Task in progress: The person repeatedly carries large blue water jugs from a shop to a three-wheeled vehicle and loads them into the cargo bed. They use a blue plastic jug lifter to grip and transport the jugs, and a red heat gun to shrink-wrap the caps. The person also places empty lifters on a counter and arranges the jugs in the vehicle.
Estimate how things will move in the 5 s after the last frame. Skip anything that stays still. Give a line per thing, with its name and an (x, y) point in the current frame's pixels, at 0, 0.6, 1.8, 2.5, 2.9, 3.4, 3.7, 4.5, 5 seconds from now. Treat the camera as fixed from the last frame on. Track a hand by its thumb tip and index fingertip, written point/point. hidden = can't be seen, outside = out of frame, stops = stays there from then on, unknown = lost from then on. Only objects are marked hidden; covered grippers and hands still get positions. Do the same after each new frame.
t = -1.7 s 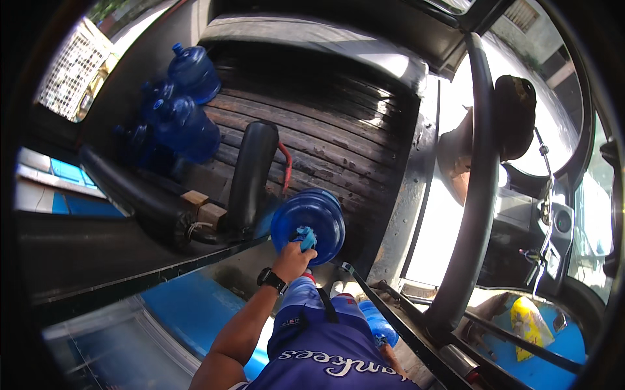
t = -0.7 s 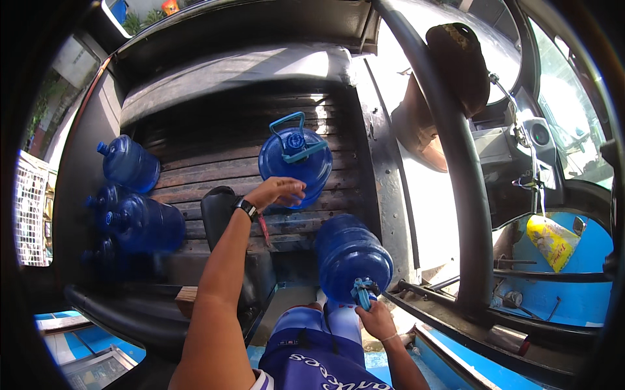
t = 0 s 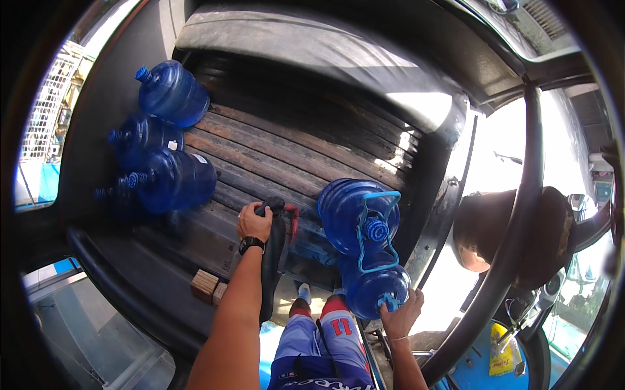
large blue water jug: (355, 214) (355, 211) (195, 124) (188, 127) stops
large blue water jug: (374, 284) (360, 275) (360, 275) (360, 275) (360, 275) (373, 276) (372, 276) (366, 255) (291, 122)
blue plastic jug lifter: (378, 231) (373, 226) (166, 112) (157, 113) stops
blue plastic jug lifter: (389, 301) (387, 315) (387, 315) (387, 315) (387, 315) (380, 315) (381, 311) (379, 253) (281, 114)
left hand: (268, 208)/(260, 204) (271, 210)/(265, 207) (280, 214)/(275, 209) (273, 217)/(268, 214) (268, 216)/(263, 213) (261, 211)/(256, 209) (257, 212)/(253, 211) (271, 219)/(266, 216) (276, 217)/(271, 214)
right hand: (387, 299)/(414, 284) (387, 245)/(390, 230) (168, 109)/(171, 107) (197, 160)/(186, 142) (425, 316)/(430, 322) (374, 324)/(380, 326) (369, 322)/(367, 324) (380, 254)/(382, 263) (277, 124)/(286, 131)

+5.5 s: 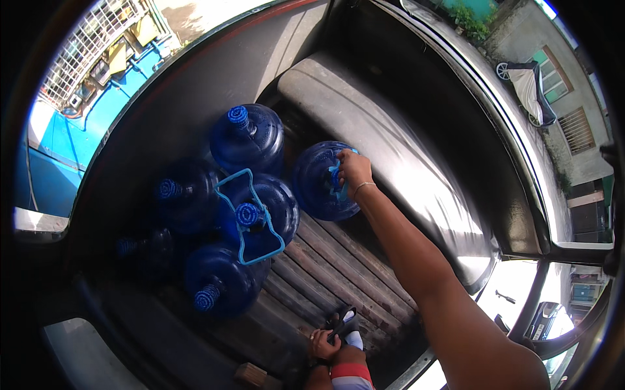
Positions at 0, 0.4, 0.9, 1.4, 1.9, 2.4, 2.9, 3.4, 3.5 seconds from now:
blue plastic jug lifter: (249, 215) (249, 215) (249, 215) (249, 215) (306, 223) (420, 352) (423, 346) (387, 388) outside
blue plastic jug lifter: (339, 175) (328, 162) (322, 180) (264, 258) (292, 232) (416, 351) (420, 340) (384, 384) outside
left hand: (336, 336)/(331, 331) (338, 334)/(333, 330) (338, 334)/(333, 329) (329, 329)/(323, 324) (327, 328)/(322, 325) (323, 327)/(316, 324) (315, 321)/(309, 318) (326, 310)/(318, 305) (330, 312)/(324, 307)
right hand: (341, 153)/(341, 159) (329, 129)/(326, 134) (361, 178)/(356, 189) (219, 222)/(215, 227) (250, 272)/(249, 269) (425, 338)/(418, 335) (434, 352)/(428, 349) outside/(373, 388) outside

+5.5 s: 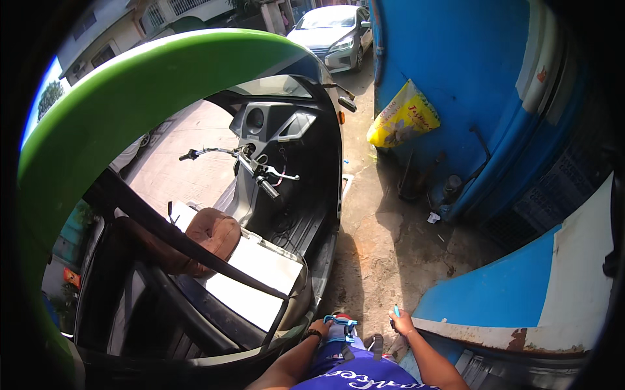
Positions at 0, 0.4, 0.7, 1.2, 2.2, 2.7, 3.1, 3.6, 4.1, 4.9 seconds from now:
blue plastic jug lifter: (341, 327) (348, 268) (367, 223) (361, 237) (468, 237) (492, 243) (540, 266) (541, 268) (552, 334) (512, 389)
blue plastic jug lifter: (395, 316) (436, 284) (434, 271) (477, 216) (496, 281) (515, 298) (514, 299) (551, 333) (531, 351) outside
left hand: (331, 323)/(325, 326) (348, 257)/(342, 256) (364, 203)/(366, 197) (367, 216)/(367, 213) (488, 217)/(487, 214) (515, 231)/(516, 228) (554, 260)/(557, 261) (557, 276)/(558, 275) (560, 336)/(558, 340) outside
right hand: (388, 313)/(391, 318) (450, 288)/(444, 290) (433, 280)/(431, 285) (481, 221)/(479, 226) (487, 288)/(486, 291) (509, 307)/(508, 311) (505, 302)/(506, 316) (540, 336)/(541, 344) (524, 346)/(516, 358) outside

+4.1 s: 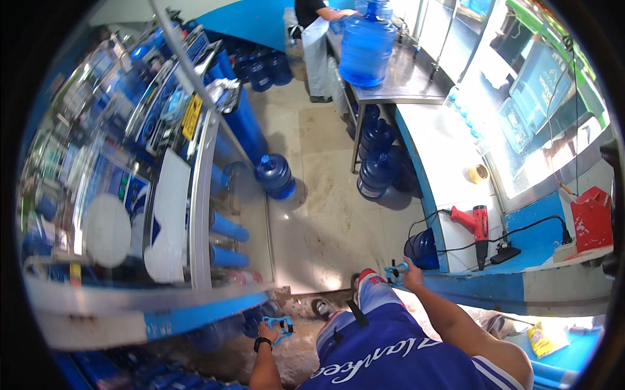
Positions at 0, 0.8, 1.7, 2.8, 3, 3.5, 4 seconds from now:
blue plastic jug lifter: (278, 329) (310, 232) (311, 135) (455, 165) stops
blue plastic jug lifter: (396, 273) (353, 164) (311, 113) (462, 168) stops
red heat gun: (476, 227) (476, 227) (476, 227) (476, 227) (476, 227) (463, 217) (449, 207)
left hand: (273, 331)/(267, 324) (306, 216)/(305, 218) (316, 112)/(321, 118) (278, 165)/(280, 164) (285, 166)/(282, 167) (233, 92)/(229, 93) (250, 124)/(248, 131)
right hand: (404, 275)/(405, 257) (363, 180)/(364, 160) (308, 130)/(313, 120) (464, 243)/(467, 254) (463, 205)/(470, 211) (403, 155)/(407, 158) (434, 201)/(431, 205)

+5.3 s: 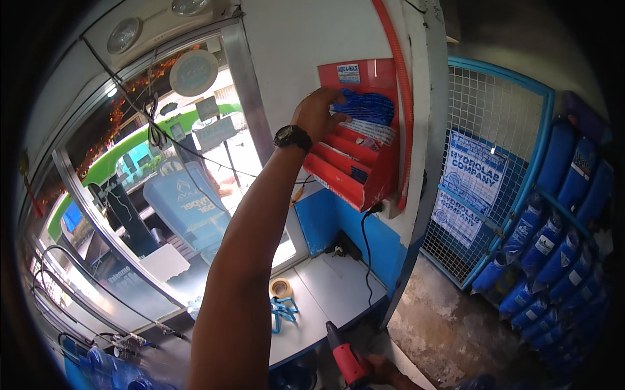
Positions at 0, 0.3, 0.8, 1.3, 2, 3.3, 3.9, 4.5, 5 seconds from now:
red heat gun: (347, 359) (366, 358) (359, 353) (362, 352) (327, 338) (244, 365) (149, 349) (115, 340) (131, 349)
blue shrink-wrap cap seal: hidden (351, 107) (350, 101) (309, 137) outside (107, 383) outside stops
left hand: (347, 117)/(341, 102) (356, 110)/(353, 102) (351, 99)/(355, 94) (310, 145)/(308, 138) outside (119, 384)/(117, 376) outside/(131, 387) outside/(131, 389) outside
right hand: (360, 375)/(361, 363) (375, 376)/(381, 366) (373, 372)/(377, 363) (371, 368)/(374, 360) (335, 358)/(335, 351) outside/(237, 382) (134, 381)/(147, 380) (107, 364)/(119, 368) (122, 377)/(132, 377)

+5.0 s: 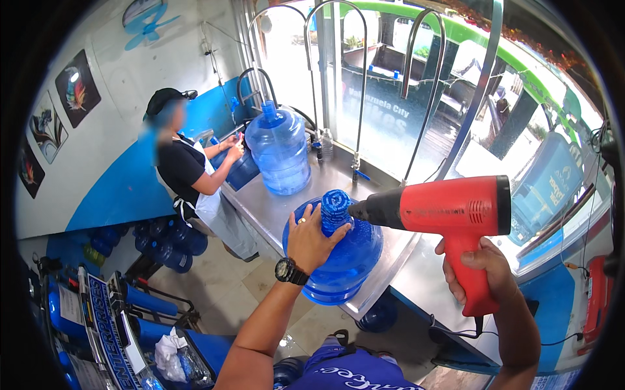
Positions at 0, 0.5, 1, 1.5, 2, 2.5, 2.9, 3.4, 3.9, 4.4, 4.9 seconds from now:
blue plastic jug lifter: (469, 292) (469, 292) (469, 292) (469, 292) (469, 292) (469, 292) (469, 292) (462, 302) (367, 366) (340, 363) (311, 371)
blue plastic jug lifter: (481, 295) (481, 295) (481, 295) (481, 295) (481, 295) (481, 295) (481, 295) (481, 293) (469, 250) (345, 183) (363, 192)
red heat gun: (447, 213) (439, 256) (437, 273) (429, 282) (419, 297) (469, 346) (495, 328) (498, 331) (498, 331) (498, 331) hidden
large blue water jug: (333, 252) (332, 252) (335, 254) (335, 253) (330, 251) (316, 248) (332, 254) stops
left hand: (348, 229)/(321, 206) (342, 240)/(322, 201) (334, 171)/(353, 191) (339, 169)/(354, 192) (325, 167)/(340, 184) (323, 189)/(317, 172) (455, 309)/(457, 290) (454, 308)/(448, 309) (353, 357)/(354, 358) (333, 361)/(324, 357) (307, 377)/(302, 369)
right hand: (467, 254)/(443, 249) (442, 292)/(422, 281) (435, 309)/(415, 293) (422, 320)/(406, 301) (402, 334)/(398, 314) (460, 365)/(469, 353) (485, 344)/(495, 336) (471, 303)/(477, 296) (483, 246)/(477, 234) (337, 171)/(309, 140) (344, 178)/(357, 173)

